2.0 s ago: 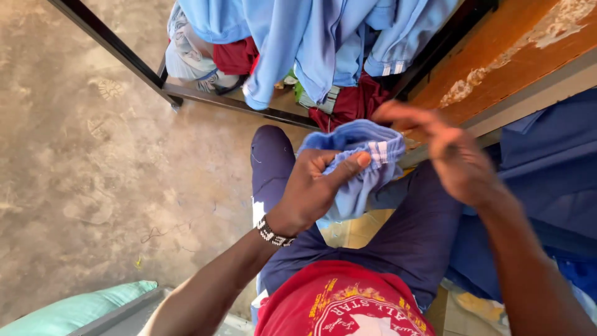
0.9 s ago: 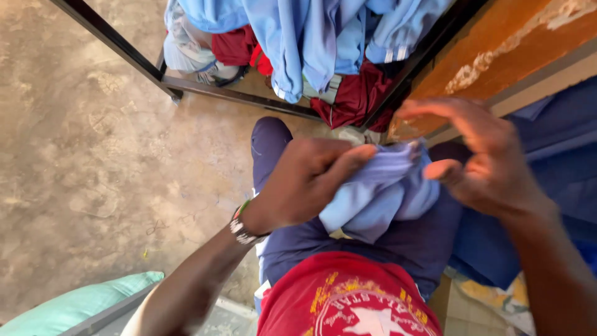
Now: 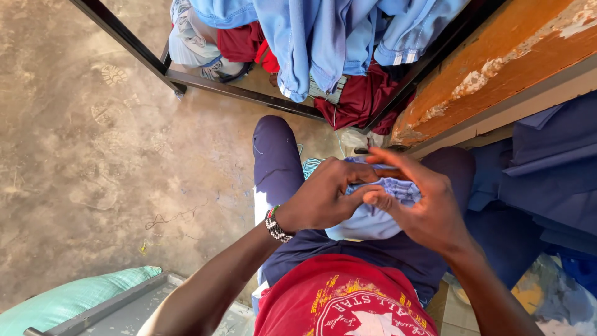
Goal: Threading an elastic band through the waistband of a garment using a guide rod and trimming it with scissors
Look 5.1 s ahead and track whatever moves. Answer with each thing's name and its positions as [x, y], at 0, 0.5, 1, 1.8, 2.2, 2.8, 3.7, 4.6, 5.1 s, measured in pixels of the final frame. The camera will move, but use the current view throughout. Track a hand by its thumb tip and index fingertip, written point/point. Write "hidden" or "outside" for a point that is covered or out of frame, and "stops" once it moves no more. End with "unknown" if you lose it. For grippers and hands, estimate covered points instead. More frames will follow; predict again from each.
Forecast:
light blue track pants: [375, 207] [373, 205] [377, 200] [388, 192] [375, 197] [366, 207] [368, 210] [372, 189] [375, 180]
left hand: [379, 187]/[372, 196] [374, 193]/[372, 201] [362, 178]/[351, 202] [372, 154]/[337, 177] [373, 174]/[370, 178] [369, 185]/[360, 190] [368, 195]/[372, 192] [380, 177]/[364, 193] [351, 134]/[302, 160]
right hand: [371, 189]/[371, 172] [394, 177]/[404, 180] [428, 183]/[429, 197] [447, 161]/[422, 133] [379, 175]/[380, 155] [383, 172]/[374, 163] [369, 181]/[372, 173] [424, 165]/[403, 177] [443, 177]/[435, 173]

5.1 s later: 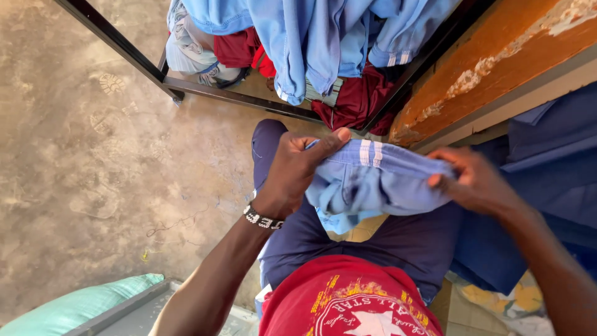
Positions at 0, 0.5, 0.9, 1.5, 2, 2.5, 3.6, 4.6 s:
light blue track pants: [373, 179] [377, 177] [362, 191] [372, 208] [374, 216] [363, 170] [370, 184] [300, 180]
left hand: [347, 134]/[300, 161] [391, 143]/[369, 167] [370, 173]/[374, 177] [385, 190]/[378, 200] [391, 186]/[388, 186] [398, 156]/[361, 113] [367, 177]/[365, 169] [255, 140]/[261, 148]
right hand: [440, 174]/[433, 170] [396, 166]/[404, 140] [353, 173]/[353, 147] [372, 166]/[369, 167] [387, 154]/[383, 185] [399, 148]/[383, 154] [413, 144]/[389, 152] [516, 172]/[511, 181]

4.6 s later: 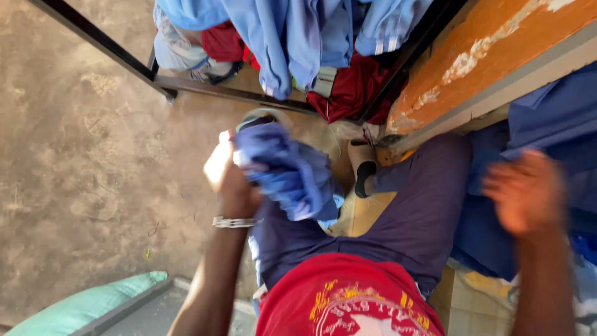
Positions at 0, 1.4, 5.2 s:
light blue track pants: [289, 173] [386, 177] [373, 176]
light blue elastic cord: hidden [362, 153] [311, 184]
left hand: [241, 134]/[248, 142] [374, 169]/[354, 145] [311, 184]/[306, 188]
right hand: [514, 156]/[509, 165] [405, 140]/[435, 136] unknown

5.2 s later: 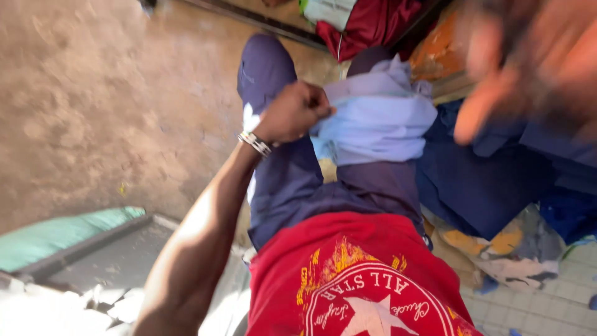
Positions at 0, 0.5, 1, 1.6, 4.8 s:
large black-handled scissors: hidden [406, 181] [374, 136] [350, 216] [350, 216]
thin guide rod: hidden [433, 193] [417, 145] [499, 162] [388, 52]
light blue elastic cord: [334, 110] [333, 111] [312, 145] hidden [416, 14]
left hand: [333, 111]/[326, 116] [318, 114]/[315, 132] [297, 126]/[304, 126] [438, 136]/[444, 137] [375, 56]/[384, 45]

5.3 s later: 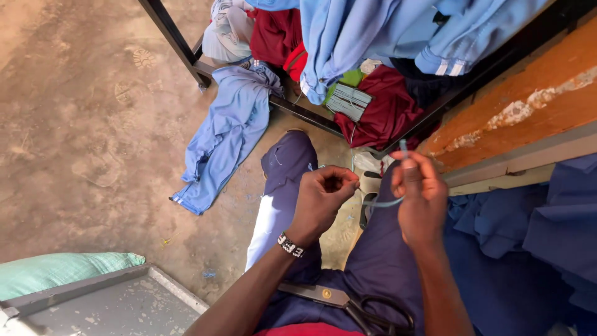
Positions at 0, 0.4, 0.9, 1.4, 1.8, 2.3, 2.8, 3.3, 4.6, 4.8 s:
light blue track pants: hidden hidden hidden hidden hidden hidden hidden hidden [480, 73] [445, 85]
thin guide rod: [359, 190] [357, 202] [357, 205] [353, 211] [352, 216] [362, 198] [361, 200] [344, 187] [442, 187] [528, 160]
light blue elastic cord: [387, 202] [372, 214] [368, 212] [366, 213] [368, 211] [371, 212] [365, 205] [395, 172] [390, 226] [433, 217]
left hand: [358, 186]/[356, 178] [361, 188]/[359, 185] [368, 198]/[363, 194] [371, 199]/[360, 194] [374, 194]/[363, 194] [377, 194]/[368, 194] [371, 202]/[366, 190] [352, 183]/[354, 176] [462, 41]/[431, 43] [407, 151]/[382, 167]
right hand: [405, 162]/[396, 156] [367, 185]/[369, 177] [371, 182]/[370, 180] [370, 184]/[367, 185] [371, 185]/[369, 185] [377, 188]/[374, 184] [368, 191]/[360, 199] [453, 165]/[455, 154] [442, 197]/[435, 206] [524, 187]/[508, 197]

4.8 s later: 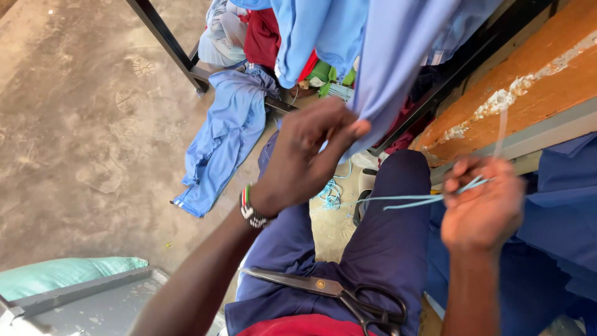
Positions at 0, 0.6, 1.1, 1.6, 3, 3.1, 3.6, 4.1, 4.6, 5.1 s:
light blue track pants: [396, 61] [415, 69] [357, 148] [366, 172] [336, 173] [342, 177] [353, 183] [361, 184] [335, 185] [338, 187]
thin guide rod: [500, 138] [532, 40] hidden hidden [358, 136] [356, 147] [400, 128] [426, 118] [364, 180] [366, 182]
light blue elastic cord: [415, 199] [436, 131] hidden hidden hidden hidden hidden hidden [379, 205] [380, 211]
left hand: [366, 124]/[349, 143] [349, 225]/[339, 222] [348, 142]/[340, 113] [320, 166]/[321, 118] [311, 177]/[325, 172] [309, 175]/[335, 177] [317, 178]/[356, 159] [355, 203]/[385, 189] [340, 194]/[359, 170] [348, 203]/[368, 176]
right hand: [498, 165]/[483, 175] [493, 45]/[497, 79] [361, 184]/[366, 182] [366, 197]/[369, 193] [373, 158]/[375, 179] [366, 168]/[375, 187] [389, 156]/[405, 180] [402, 145]/[424, 167] [388, 185]/[425, 210] [382, 178]/[420, 202]

